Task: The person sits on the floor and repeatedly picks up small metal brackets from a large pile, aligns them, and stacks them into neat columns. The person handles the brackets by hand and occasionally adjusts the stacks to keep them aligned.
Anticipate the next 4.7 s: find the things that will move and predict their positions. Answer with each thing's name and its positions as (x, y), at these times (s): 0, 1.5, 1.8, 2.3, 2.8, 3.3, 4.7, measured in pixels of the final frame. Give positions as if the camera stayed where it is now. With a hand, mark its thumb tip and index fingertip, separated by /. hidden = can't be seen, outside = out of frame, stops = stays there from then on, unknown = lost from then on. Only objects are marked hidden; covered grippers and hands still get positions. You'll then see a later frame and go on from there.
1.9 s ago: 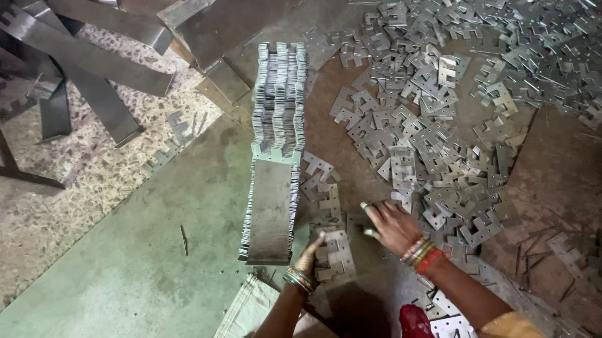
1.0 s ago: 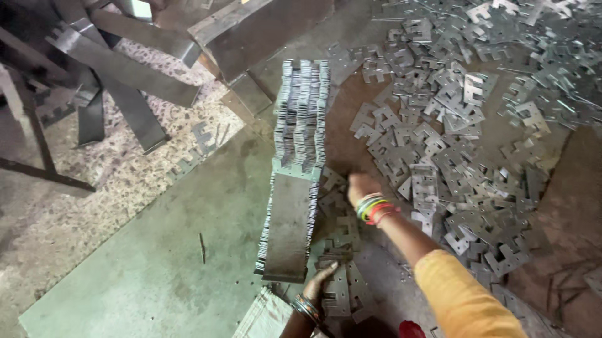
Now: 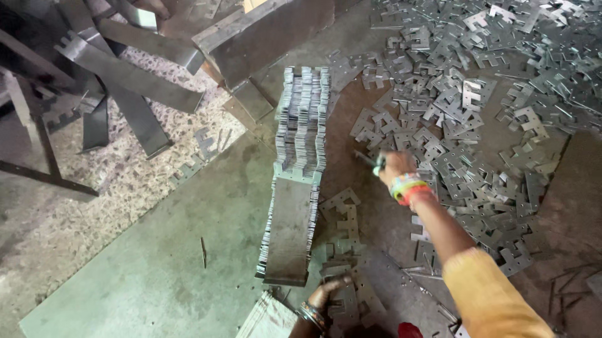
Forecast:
bunch of E-shaped metal brackets: (348, 293) (341, 301) (341, 304) (359, 310) (326, 237) (328, 208) (311, 194)
E-shaped metal bracket: (348, 225) (345, 241) hidden hidden hidden hidden hidden
E-shaped metal bracket: hidden hidden (331, 255) (373, 279) hidden hidden hidden
left hand: (342, 280)/(352, 279) (321, 281)/(335, 279) (327, 280)/(336, 275) (335, 280)/(356, 277) (339, 256)/(334, 233) (320, 228)/(325, 191) (314, 214)/(282, 157)
right hand: (376, 167)/(380, 164) (356, 239)/(351, 226) (366, 261)/(346, 247) (398, 275)/(387, 261) (351, 266)/(373, 221) (328, 229)/(341, 188) (350, 228)/(370, 193)

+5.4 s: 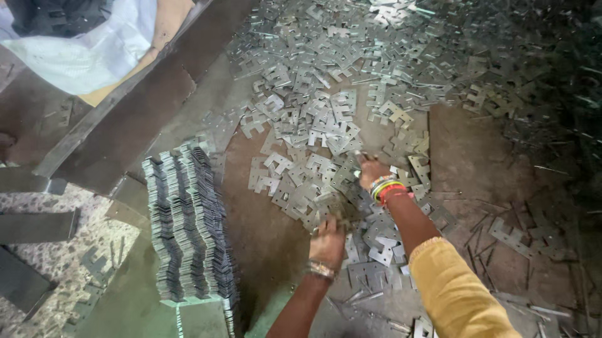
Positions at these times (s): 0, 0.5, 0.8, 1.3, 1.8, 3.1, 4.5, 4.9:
bunch of E-shaped metal brackets: hidden hidden hidden (331, 247) (314, 286) (288, 289) (312, 298) (321, 293)
E-shaped metal bracket: hidden hidden hidden hidden hidden hidden (375, 243) (363, 276)
left hand: (340, 241)/(343, 226) (332, 230)/(316, 206) (338, 223)/(322, 198) (334, 268)/(321, 252) (302, 288)/(299, 281) (268, 270)/(289, 269) (318, 292)/(314, 278) (323, 282)/(326, 276)
right hand: (366, 175)/(361, 161) (370, 171)/(371, 160) (425, 162)/(425, 157) (390, 217)/(381, 207) (346, 267)/(343, 240) (331, 252)/(325, 234) (384, 255)/(381, 231) (367, 268)/(368, 252)

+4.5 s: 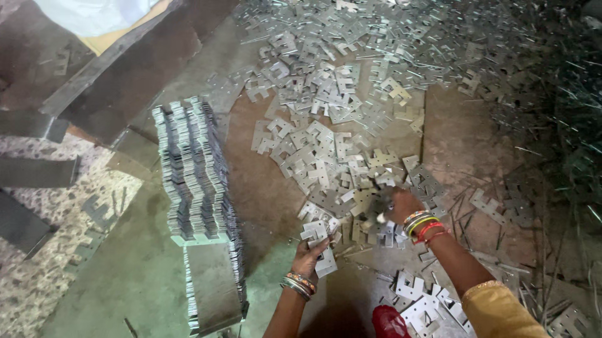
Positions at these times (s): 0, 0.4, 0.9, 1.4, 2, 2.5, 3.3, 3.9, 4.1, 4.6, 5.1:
bunch of E-shaped metal brackets: (320, 248) (328, 244) (311, 244) (293, 245) (286, 246) (286, 249) (309, 230) (304, 240) (302, 241) (287, 240) (284, 245)
E-shaped metal bracket: (378, 205) (367, 231) hidden hidden hidden hidden hidden hidden hidden hidden hidden
E-shaped metal bracket: hidden hidden hidden (319, 199) (300, 231) hidden hidden hidden hidden hidden hidden
left hand: (326, 242)/(321, 232) (331, 233)/(332, 230) (302, 225)/(315, 228) (289, 231)/(295, 229) (262, 236)/(281, 230) (262, 230)/(289, 230) (304, 217)/(310, 215) (303, 226)/(307, 227) (297, 226)/(302, 223) (282, 235)/(289, 230) (279, 238)/(287, 233)
right hand: (386, 215)/(385, 194) (373, 222)/(372, 210) (353, 216)/(348, 206) (329, 211)/(324, 196) (311, 230)/(314, 217) (318, 235)/(308, 216) (362, 192)/(345, 177) (353, 209)/(336, 196) (345, 209)/(333, 193) (333, 210)/(319, 194) (337, 215)/(317, 201)

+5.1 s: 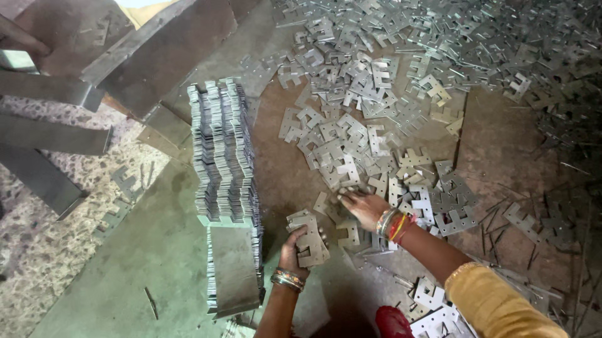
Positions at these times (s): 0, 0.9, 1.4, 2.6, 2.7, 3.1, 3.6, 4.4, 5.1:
bunch of E-shaped metal brackets: (308, 238) (308, 240) (308, 241) (334, 247) (339, 247) (347, 250) (353, 253) (359, 252) (367, 253)
left hand: (303, 231)/(311, 227) (280, 219)/(314, 219) (291, 222)/(313, 223) (332, 234)/(339, 233) (336, 234)/(342, 232) (340, 231)/(350, 231) (351, 239)/(353, 232) (356, 234)/(361, 232) (359, 235)/(368, 235)
right hand: (362, 215)/(344, 198) (354, 205)/(346, 195) (346, 218)/(352, 195) (424, 204)/(435, 196) (424, 203)/(427, 191) (396, 243)/(381, 221) (417, 226)/(395, 212) (428, 236)/(429, 225) (459, 218)/(456, 196)

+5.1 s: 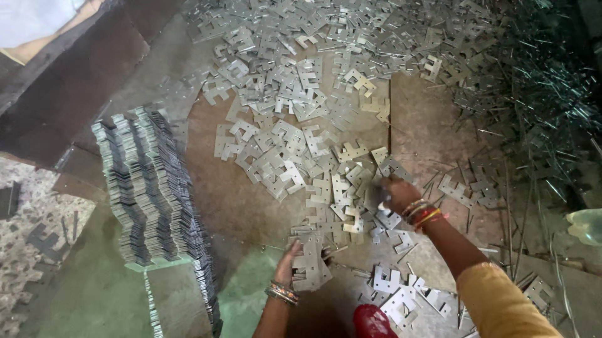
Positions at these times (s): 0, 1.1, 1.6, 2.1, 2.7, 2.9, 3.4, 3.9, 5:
bunch of E-shaped metal brackets: (309, 259) (322, 263) (314, 261) (295, 271) (288, 273) (284, 275) (285, 275) (287, 278) (284, 284)
E-shaped metal bracket: hidden (367, 198) (332, 233) hidden hidden hidden hidden hidden hidden
left hand: (297, 244)/(308, 241) (308, 242)/(318, 243) (296, 237)/(315, 236) (286, 252)/(293, 245) (282, 258)/(293, 251) (281, 258)/(289, 251) (275, 265)/(281, 256) (270, 261)/(280, 251) (277, 267)/(285, 264)
right hand: (388, 203)/(381, 183) (378, 220)/(370, 203) (361, 234)/(361, 217) (355, 272)/(343, 259) (396, 170)/(403, 159) (396, 160)/(400, 158) (344, 208)/(343, 204) (352, 243)/(341, 220) (357, 250)/(354, 239)

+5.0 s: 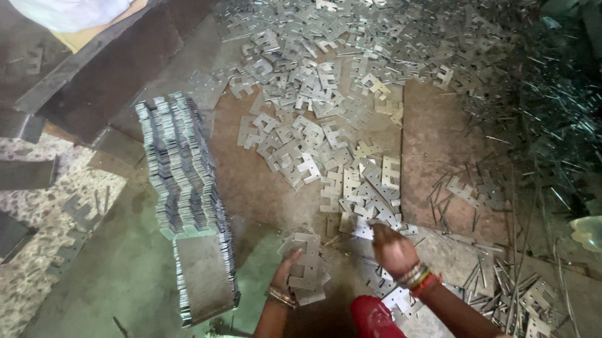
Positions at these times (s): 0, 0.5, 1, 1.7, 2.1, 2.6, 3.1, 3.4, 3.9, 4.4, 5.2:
bunch of E-shaped metal brackets: (305, 268) (305, 269) (300, 270) (287, 271) (283, 272) (263, 270) (207, 257) (178, 259) (181, 261) (180, 265) (193, 258)
E-shaped metal bracket: (357, 225) (342, 234) (325, 228) hidden hidden hidden hidden hidden hidden hidden hidden
left hand: (299, 250)/(307, 249) (298, 254)/(305, 248) (291, 252)/(305, 250) (279, 257)/(288, 251) (275, 256)/(282, 250) (267, 265)/(259, 242) (199, 288)/(201, 246) (180, 294)/(100, 255) (188, 291)/(143, 248) (185, 292)/(146, 246) (301, 233)/(287, 205)
right hand: (378, 238)/(376, 228) (367, 238)/(361, 220) (340, 236)/(334, 226) (327, 278)/(338, 248) (343, 255)/(342, 245) (284, 264)/(278, 227) (213, 280)/(206, 229) (203, 279)/(219, 219) (196, 291)/(213, 216) (192, 302)/(209, 216) (390, 181)/(388, 163)

